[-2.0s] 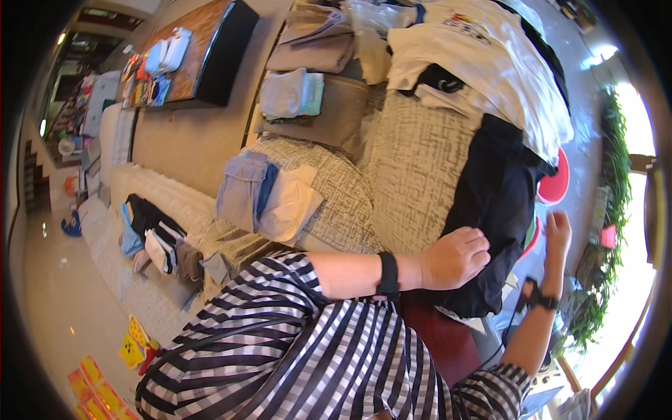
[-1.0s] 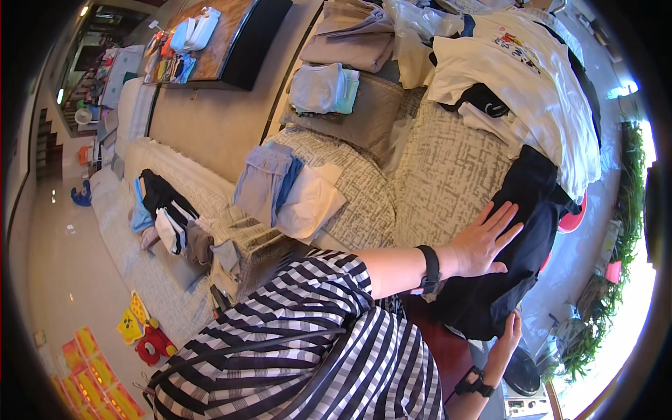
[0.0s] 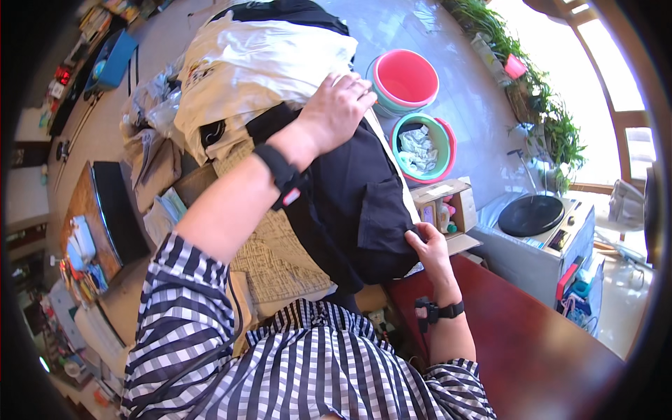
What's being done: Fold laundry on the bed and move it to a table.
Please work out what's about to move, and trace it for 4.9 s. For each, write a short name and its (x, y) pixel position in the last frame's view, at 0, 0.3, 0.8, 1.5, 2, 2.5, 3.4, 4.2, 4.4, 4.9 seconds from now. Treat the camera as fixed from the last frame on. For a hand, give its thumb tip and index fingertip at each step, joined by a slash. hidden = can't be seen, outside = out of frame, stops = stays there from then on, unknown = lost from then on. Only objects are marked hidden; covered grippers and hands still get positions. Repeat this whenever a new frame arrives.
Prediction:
black T-shirt: (346, 199) (343, 194) (335, 189) (340, 191) (346, 205) (339, 201) (316, 188) (308, 187) (321, 186) (322, 177)
left hand: (359, 105)/(370, 94) (353, 99)/(351, 97) (308, 92)/(314, 87) (279, 154)/(260, 149) (324, 129)/(322, 98) (309, 124)/(320, 117) (239, 184)/(230, 166) (233, 176)/(227, 168) (246, 198)/(242, 199) (371, 248)/(382, 261)
right hand: (406, 234)/(412, 228) (400, 239)/(405, 233) (413, 260)/(412, 253) (388, 133)/(390, 131) (342, 135)/(350, 118) (440, 229)/(430, 232) (382, 137)/(384, 118) (340, 189)/(346, 153) (401, 166)/(412, 145) (363, 133)/(374, 126)

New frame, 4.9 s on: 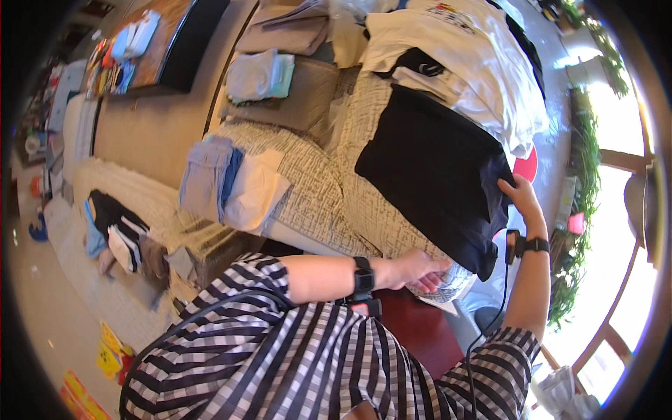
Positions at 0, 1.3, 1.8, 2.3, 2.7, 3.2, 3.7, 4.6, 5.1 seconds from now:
black T-shirt: (439, 176) (252, 248) (270, 179) (294, 168) (304, 189) (297, 188) stops
left hand: (447, 264)/(440, 279) (172, 228)/(188, 223) (200, 179)/(205, 165) (243, 198)/(244, 190) (251, 234)/(252, 230) (245, 235)/(241, 229) (269, 225)/(270, 219) (282, 236)/(282, 229) (285, 236)/(288, 238)
right hand: (499, 181)/(503, 183) (329, 259)/(315, 237) (329, 150)/(321, 145) (337, 212)/(335, 208) (333, 251)/(333, 250) (314, 230)/(319, 223) (305, 231)/(308, 225) (308, 212)/(299, 207) (291, 232)/(293, 221)

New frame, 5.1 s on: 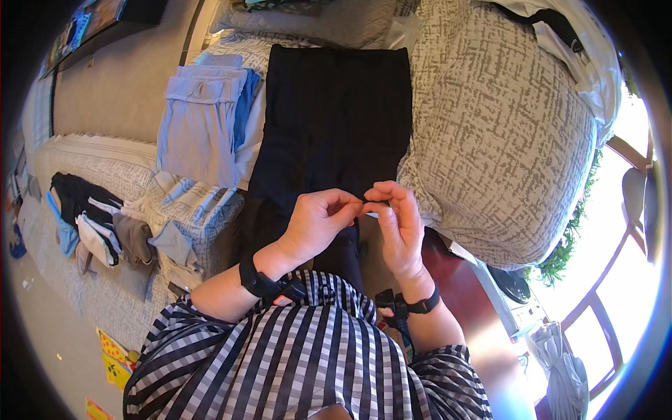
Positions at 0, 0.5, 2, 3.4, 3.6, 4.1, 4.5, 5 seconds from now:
black T-shirt: (334, 124) (334, 124) (334, 124) (334, 136) (335, 137) (360, 128) stops
left hand: (357, 207)/(360, 208) (362, 210)/(364, 214) (403, 269)/(402, 268) (277, 193)/(256, 178) (279, 191)/(259, 178) (321, 206)/(323, 194) (379, 215)/(373, 204) (396, 191)/(393, 190)
right hand: (382, 207)/(379, 187) (381, 218)/(382, 201) (432, 243)/(428, 234) (288, 55)/(276, 56) (284, 53)/(277, 54) (348, 52)/(343, 49) (403, 48)/(411, 44) (417, 67)/(420, 72)

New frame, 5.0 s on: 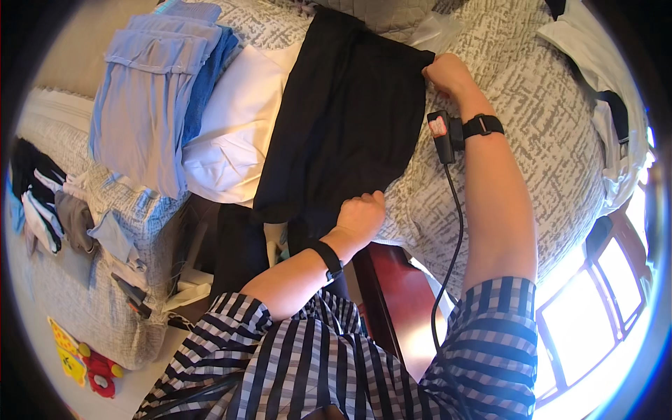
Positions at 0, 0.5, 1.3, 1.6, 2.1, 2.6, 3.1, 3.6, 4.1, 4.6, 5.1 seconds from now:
black T-shirt: (344, 124) (331, 123) (331, 129) (328, 131) (336, 145) (336, 152) (332, 151) (328, 155) (331, 169) (339, 169) (337, 166)
left hand: (374, 208)/(372, 207) (342, 207)/(335, 210) (319, 37)/(308, 26) (341, 29)/(328, 25) (299, 91)/(313, 84) (314, 74)/(330, 64) (252, 202)/(279, 192) (263, 218)/(277, 207) (274, 169)/(263, 169) (294, 153)/(279, 125) (286, 142)/(277, 123)
right hand: (435, 73)/(435, 79) (398, 49)/(397, 55) (389, 77)/(392, 89) (384, 69)/(387, 76) (409, 123)/(407, 110) (408, 124)/(401, 117) (379, 211)/(365, 192) (364, 215)/(349, 200) (374, 202)/(373, 196) (364, 190)/(375, 186) (385, 187)/(388, 182)

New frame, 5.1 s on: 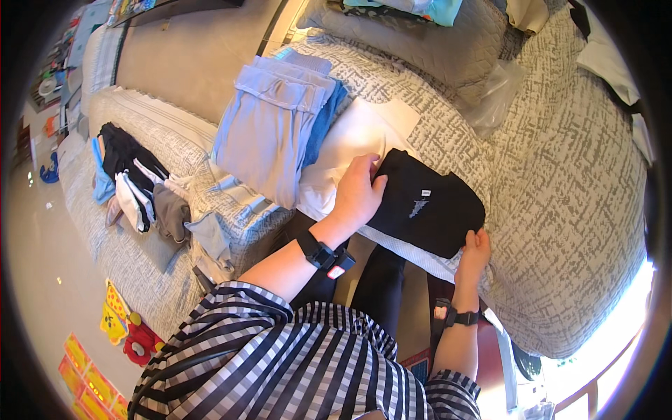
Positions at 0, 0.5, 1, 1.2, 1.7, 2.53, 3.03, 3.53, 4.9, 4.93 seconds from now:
black T-shirt: (425, 205) (431, 217) (419, 242) (425, 246) (427, 241) (395, 4) outside stops
left hand: (383, 179)/(376, 162) (393, 194)/(394, 187) (383, 212)/(385, 211) (390, 222)/(392, 215) (393, 211)/(389, 207) outside outside (418, 10)/outside (277, 285)/(268, 266) (282, 283)/(274, 264)
right hand: (466, 229)/(470, 225) (459, 242)/(460, 226) (456, 259)/(456, 242) (461, 265)/(461, 247) (459, 260)/(460, 244) (449, 19)/(449, 12) (458, 60)/(482, 53) (363, 198)/(383, 175) unknown

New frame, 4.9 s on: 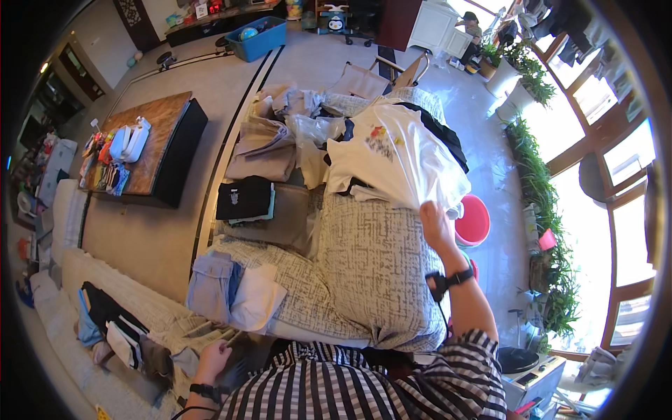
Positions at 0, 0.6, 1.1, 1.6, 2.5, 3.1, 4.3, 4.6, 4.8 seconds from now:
white printed T-shirt with blue collar: (399, 157) (394, 278) (393, 279) (387, 286) (236, 283) (100, 324) (143, 284) (182, 307) (173, 301)
left hand: (230, 351)/(225, 345) (244, 326)/(241, 318) (252, 319)/(250, 310) (346, 246)/(338, 249) (97, 261)/(118, 233) unknown
right hand: (423, 213)/(423, 212) (430, 296)/(432, 291) (389, 353)/(393, 350) (376, 360)/(378, 348) (358, 318)/(349, 315) (270, 294)/(272, 286) (265, 297)/(272, 295) (291, 309)/(291, 287) (307, 318)/(306, 305)

